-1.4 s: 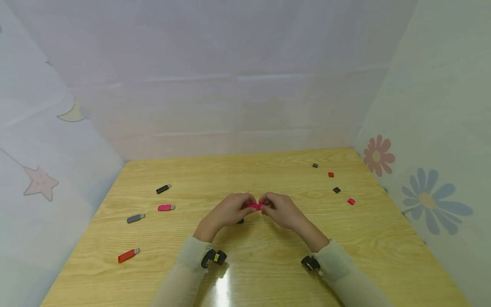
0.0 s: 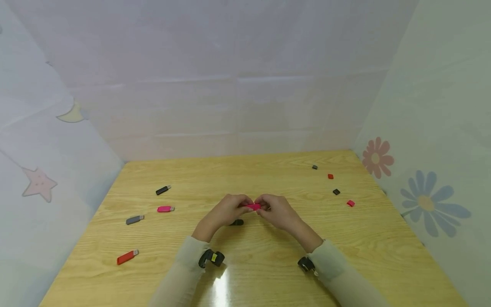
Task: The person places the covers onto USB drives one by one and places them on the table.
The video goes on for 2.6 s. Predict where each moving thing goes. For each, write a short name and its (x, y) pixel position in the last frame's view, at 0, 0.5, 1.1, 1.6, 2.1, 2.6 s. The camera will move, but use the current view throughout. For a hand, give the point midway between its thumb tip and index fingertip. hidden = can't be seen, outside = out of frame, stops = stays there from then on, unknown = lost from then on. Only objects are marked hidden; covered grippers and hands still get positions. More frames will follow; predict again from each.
pink USB drive: (252, 206) (247, 206) (245, 208) (243, 210) stops
pink USB cap: (260, 206) (255, 206) (252, 208) stops
left hand: (258, 210) (253, 210) (248, 212) (247, 213) (246, 213) (238, 207)

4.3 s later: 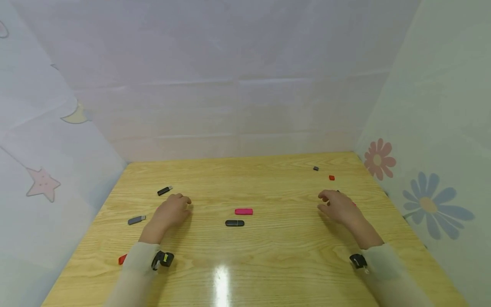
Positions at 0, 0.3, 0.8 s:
right hand: (324, 203) (333, 204) (345, 203)

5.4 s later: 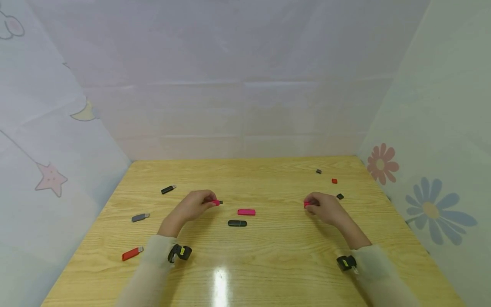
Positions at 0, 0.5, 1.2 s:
pink USB drive: (216, 202) (224, 202) (233, 203)
pink USB cap: (307, 204) (301, 204) (291, 203)
left hand: (221, 205) (230, 205) (238, 206)
right hand: (311, 207) (305, 207) (295, 206)

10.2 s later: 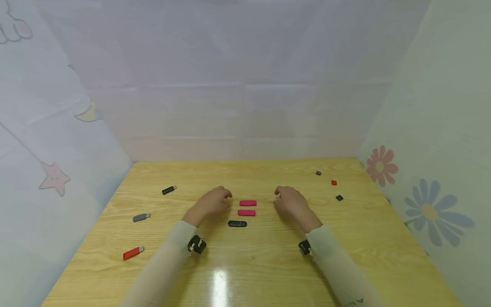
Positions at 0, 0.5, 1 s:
left hand: (235, 201) (228, 202) (216, 199)
right hand: (280, 199) (292, 200) (308, 201)

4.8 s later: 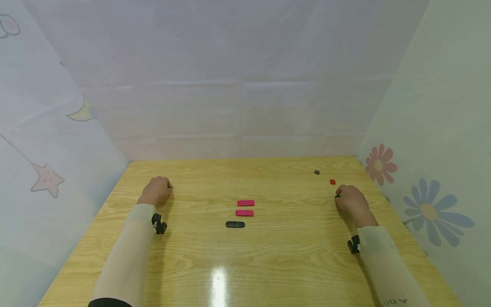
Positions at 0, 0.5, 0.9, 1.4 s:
black USB drive: (169, 186) (169, 187) (170, 183) (184, 186)
black USB cap: (338, 196) (337, 196) (337, 194) (321, 197)
left hand: (175, 189) (175, 192) (176, 187) (190, 189)
right hand: (344, 197) (345, 198) (341, 197) (323, 198)

